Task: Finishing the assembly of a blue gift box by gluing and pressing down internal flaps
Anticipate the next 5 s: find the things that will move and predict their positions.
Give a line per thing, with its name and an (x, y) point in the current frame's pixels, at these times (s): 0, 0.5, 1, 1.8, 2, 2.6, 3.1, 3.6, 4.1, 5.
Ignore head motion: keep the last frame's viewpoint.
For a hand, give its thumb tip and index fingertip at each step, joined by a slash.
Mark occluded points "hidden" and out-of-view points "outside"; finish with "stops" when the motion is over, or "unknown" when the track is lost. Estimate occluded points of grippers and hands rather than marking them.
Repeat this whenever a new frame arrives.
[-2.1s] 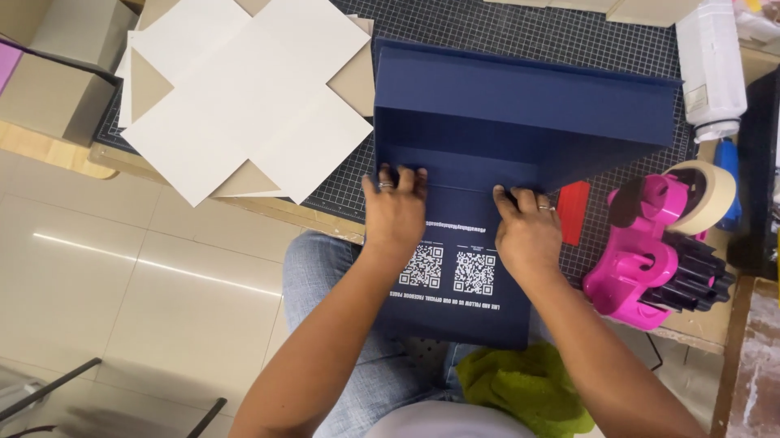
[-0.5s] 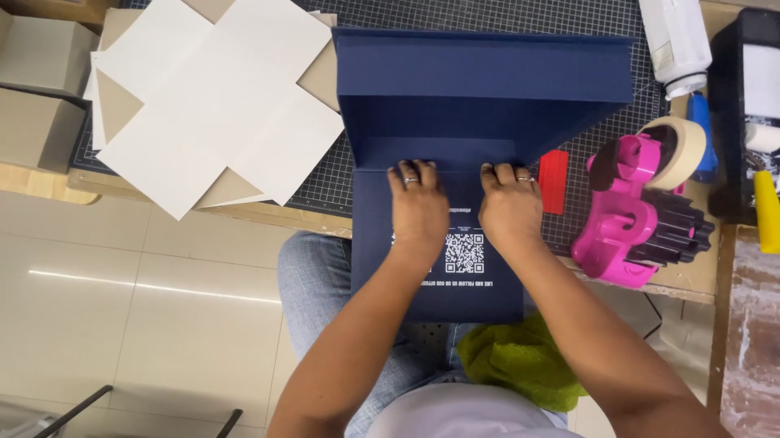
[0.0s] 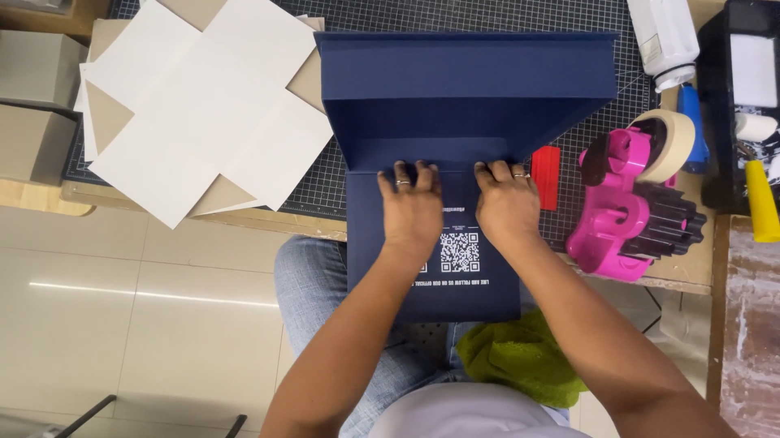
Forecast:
left hand: (427, 198)/(430, 172) (382, 192)/(385, 170) (381, 193)/(384, 173) (473, 172)/(461, 164) (451, 182)/(446, 176) (384, 174)/(382, 164) (386, 166)/(380, 159) (390, 159)/(391, 148) (385, 159)/(382, 155) (388, 170)/(388, 167)
right hand: (486, 188)/(478, 168) (481, 188)/(473, 164) (428, 191)/(415, 171) (487, 184)/(479, 175) (484, 184)/(477, 173) (482, 185)/(474, 169) (484, 188)/(475, 169) (469, 182)/(473, 164) (410, 190)/(416, 184) (465, 184)/(478, 162)

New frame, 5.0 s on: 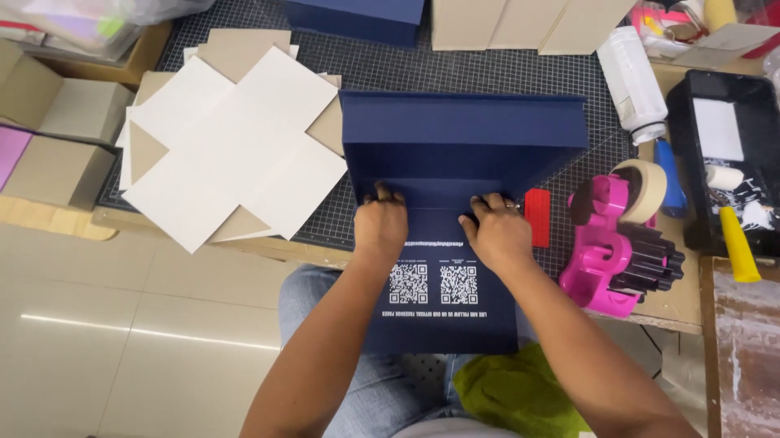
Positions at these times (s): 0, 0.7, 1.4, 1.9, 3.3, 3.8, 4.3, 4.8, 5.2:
left hand: (392, 206)/(392, 204) (394, 216)/(388, 208) (382, 213)/(384, 223) (381, 213)/(383, 221) (383, 211)/(384, 210) (378, 210)/(384, 217) (377, 210)/(380, 223) (382, 206)/(384, 220) (393, 211)/(392, 198)

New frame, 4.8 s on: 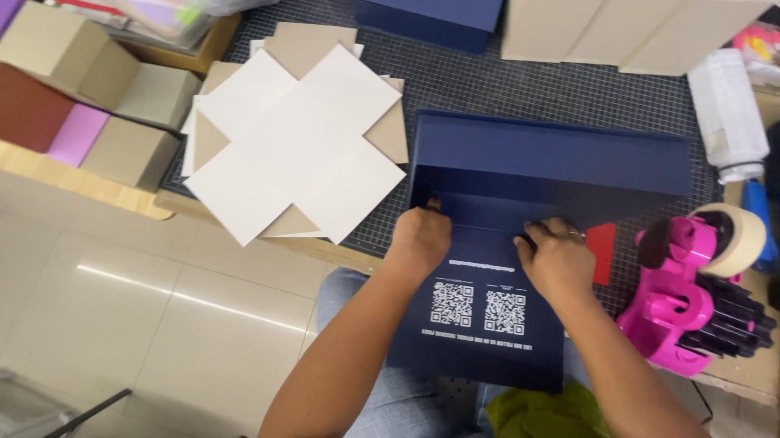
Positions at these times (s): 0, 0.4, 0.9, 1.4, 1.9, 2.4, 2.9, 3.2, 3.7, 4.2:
left hand: (432, 220)/(432, 234) (441, 225)/(441, 210) (442, 226)/(446, 206) (438, 227)/(442, 202) (441, 221)/(443, 229) (438, 233)/(441, 219) (495, 245)/(488, 231) (489, 250)/(493, 230) (454, 236)/(457, 224) (454, 234)/(456, 231)
right hand: (519, 243)/(528, 227) (519, 238)/(529, 227) (520, 243)/(528, 230) (519, 245)/(528, 230) (522, 241)/(529, 227) (518, 247)/(529, 227) (518, 248)/(530, 227) (518, 248)/(528, 227) (512, 246)/(528, 226) (467, 251)/(471, 223)

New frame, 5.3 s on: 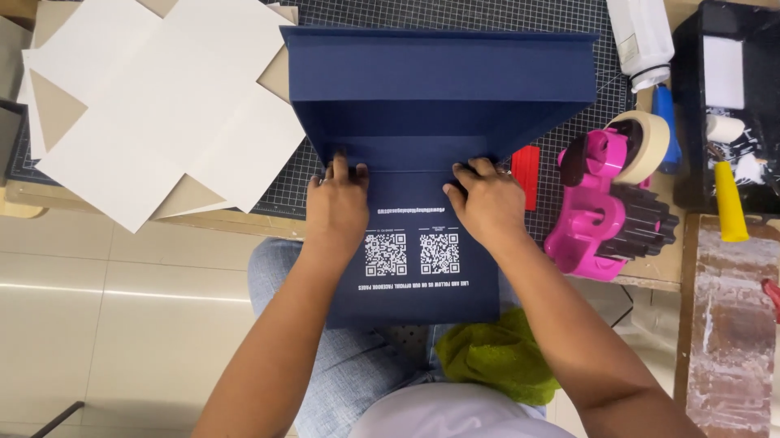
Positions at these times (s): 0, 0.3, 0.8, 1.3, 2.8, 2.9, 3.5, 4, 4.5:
left hand: (355, 188)/(360, 169) (355, 180)/(361, 170) (356, 173)/(358, 179) (357, 172)/(358, 180) (350, 172)/(350, 189) (352, 171)/(351, 189) (351, 173)/(350, 192) (357, 172)/(353, 190) (353, 183)/(362, 177)

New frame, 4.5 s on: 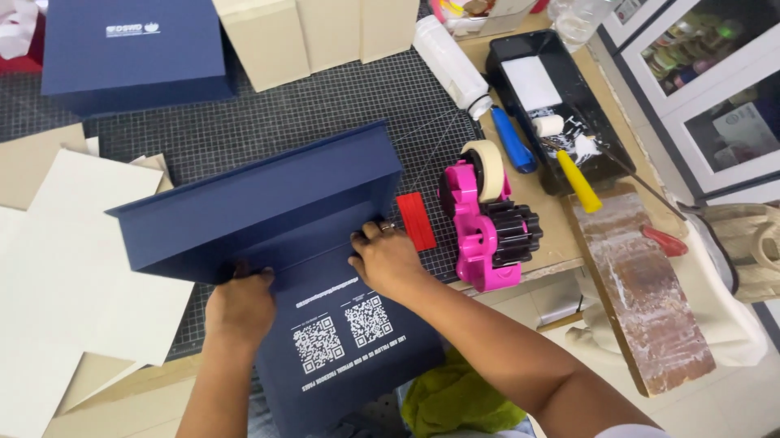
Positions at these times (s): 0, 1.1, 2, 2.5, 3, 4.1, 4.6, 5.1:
white glue bottle: (451, 66) (451, 66) (451, 66) (452, 54) (451, 55) (464, 46) stops
thin brown glue brush: (642, 181) (659, 165) (657, 159) (688, 110) (655, 137) (595, 76) (597, 76) (619, 67)
left hand: (258, 291)/(269, 280) (264, 302)/(265, 274) (515, 93)/(538, 65) (464, 102)/(494, 68) (460, 92)/(492, 66) (482, 61)/(512, 46) (478, 57)/(512, 37) (481, 65)/(513, 30)
right hand: (353, 260)/(354, 241) (666, 169)/(669, 160) (674, 183)/(676, 171) (706, 108)/(699, 117) (667, 139)/(657, 142) (621, 66)/(604, 76) (632, 68)/(615, 76) (660, 67)/(638, 73)

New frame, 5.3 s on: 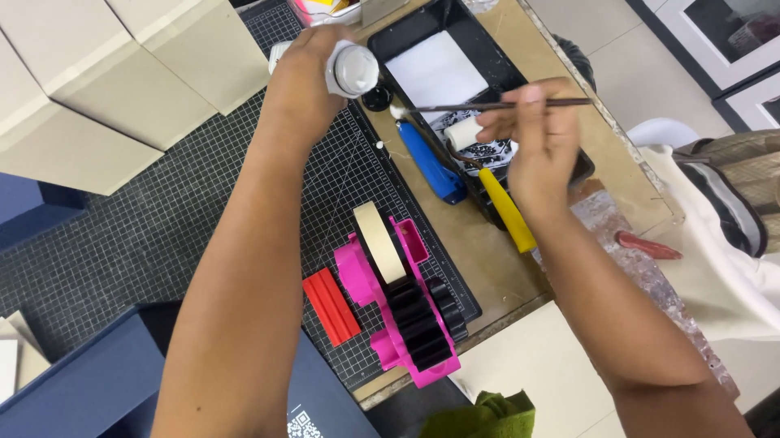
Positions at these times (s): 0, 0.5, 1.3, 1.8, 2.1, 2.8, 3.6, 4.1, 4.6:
white glue bottle: (325, 64) (323, 46) (323, 45) (327, 72) (329, 77) (311, 73) (309, 69) (313, 77) (312, 68)
thin brown glue brush: (491, 106) (404, 111) (422, 80) (643, 107) (626, 135) (600, 170) (587, 178) stops
left hand: (339, 103)/(354, 38) (337, 85)/(331, 22) (341, 85)/(331, 21) (349, 96)/(369, 68) (342, 113)/(375, 75) (337, 126)/(360, 94) (336, 120)/(358, 88) (338, 138)/(358, 85) (313, 137)/(338, 86)
right hand: (531, 91)/(511, 98) (394, 108)/(404, 111) (425, 40)/(426, 58) (704, 85)/(679, 97) (671, 130)/(657, 136) (631, 207)/(626, 231) (689, 238)/(678, 265) (673, 258)/(668, 282) unknown

